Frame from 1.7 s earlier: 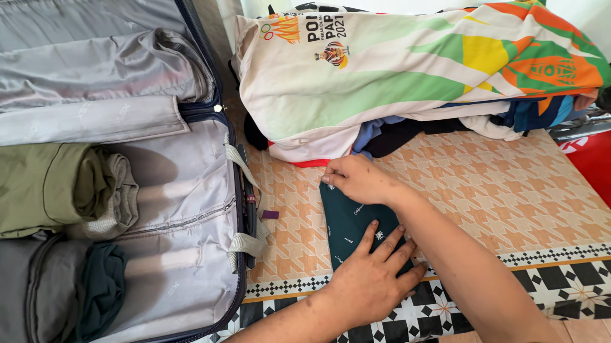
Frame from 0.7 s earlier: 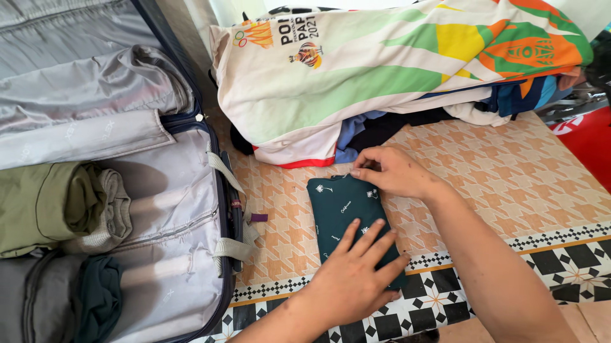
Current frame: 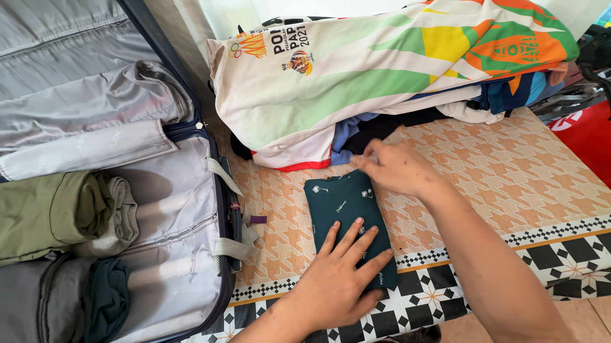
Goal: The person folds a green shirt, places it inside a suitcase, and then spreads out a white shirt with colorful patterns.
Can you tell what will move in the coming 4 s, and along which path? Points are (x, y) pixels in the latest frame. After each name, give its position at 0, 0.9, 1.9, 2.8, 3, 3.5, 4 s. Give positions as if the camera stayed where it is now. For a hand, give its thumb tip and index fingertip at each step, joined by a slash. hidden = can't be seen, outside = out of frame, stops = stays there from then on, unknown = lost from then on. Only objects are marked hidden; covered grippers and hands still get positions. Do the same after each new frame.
dark green palm-print shirt: (349, 225) (351, 219) (354, 235) (331, 200) (325, 202) (285, 245) (187, 228)
left hand: (372, 295)/(387, 252) (384, 273)/(374, 230) (331, 141)/(340, 155) (313, 182)/(298, 164) (298, 191)/(272, 160) (232, 238)/(208, 179) (114, 251)/(123, 214)
right hand: (354, 161)/(369, 159) (342, 192)/(340, 145) (342, 205)/(347, 120) (353, 227)/(321, 174) (354, 214)/(327, 160) (340, 254)/(296, 194) (251, 192)/(233, 178)

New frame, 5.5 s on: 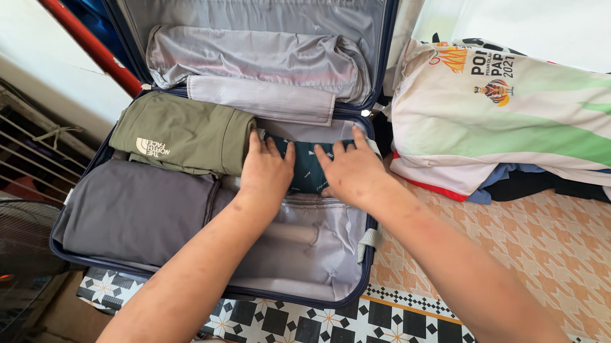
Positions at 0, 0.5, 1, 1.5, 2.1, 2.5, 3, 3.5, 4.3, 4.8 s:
white shirt with green and orange patterns: (539, 114) (539, 114) (539, 114) (539, 114) (539, 114) (539, 114) (539, 114) (539, 114) (539, 114) (556, 110)
left hand: (280, 171)/(289, 142) (295, 208)/(303, 146) (299, 212)/(300, 148) (342, 180)/(336, 137) (350, 179)/(342, 140) (346, 176)/(335, 137) (344, 183)/(336, 148) (398, 228)/(392, 229) (422, 210)/(427, 221) (411, 212)/(418, 191)
right hand: (327, 197)/(321, 146) (320, 192)/(319, 149) (332, 191)/(314, 151) (369, 183)/(361, 166) (369, 184)/(365, 167) (367, 184)/(364, 169) (407, 173)/(400, 157) (397, 194)/(402, 159) (413, 195)/(410, 163) (459, 171)/(465, 169)

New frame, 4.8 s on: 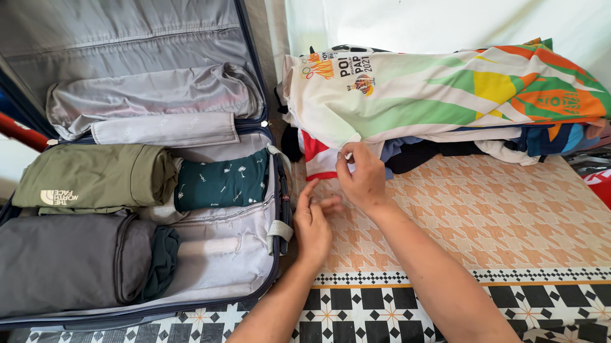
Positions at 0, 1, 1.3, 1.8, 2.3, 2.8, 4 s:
white shirt with green and orange patterns: (434, 93) (440, 108) (428, 114) (430, 118) (438, 117) (444, 116) (485, 198)
left hand: (316, 200)/(319, 181) (342, 205)/(354, 203) (342, 204)/(348, 201) (344, 204)/(345, 199) (347, 214)/(338, 192) (346, 212)/(344, 210) (307, 247)/(319, 240)
right hand: (340, 157)/(342, 153) (374, 193)/(378, 183) (357, 200)/(354, 189) (359, 199)/(358, 197) (356, 211)/(359, 193) (409, 173)/(403, 165) (593, 158)/(573, 150)

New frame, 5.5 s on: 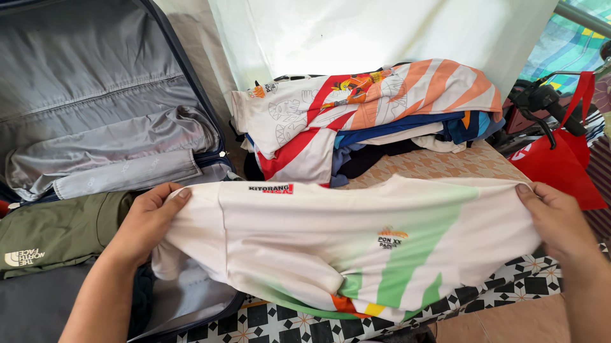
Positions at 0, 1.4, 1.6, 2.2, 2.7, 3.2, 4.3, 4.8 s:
white shirt with green and orange patterns: (344, 248) (357, 148) (357, 148) (359, 154) (358, 153) (362, 171) (359, 197) (356, 195)
left hand: (186, 192)/(192, 200) (312, 134)/(298, 122) (352, 187)/(331, 185) (339, 234)/(344, 237) (386, 240)/(374, 241) (285, 252)/(297, 250) (283, 326)/(270, 277) (362, 236)/(349, 205)
right hand: (521, 188)/(512, 197) (431, 134)/(441, 124) (414, 194)/(434, 201) (453, 205)/(453, 201) (442, 201)/(440, 198) (527, 189)/(527, 191) (519, 255)/(521, 228) (414, 208)/(420, 181)

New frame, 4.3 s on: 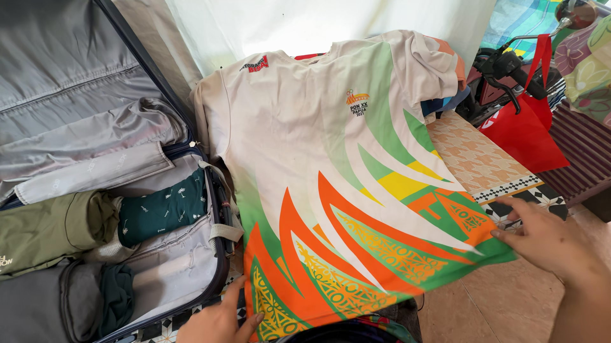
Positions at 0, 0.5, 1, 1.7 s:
white shirt with green and orange patterns: (334, 181) (331, 179) (331, 179) (327, 157)
left hand: (260, 319)/(244, 271) (336, 223)/(322, 191) (356, 172)/(340, 139) (355, 173)/(341, 146)
right hand: (493, 230)/(495, 202) (389, 189)/(394, 161) (366, 117)/(384, 83) (453, 67)/(460, 59)

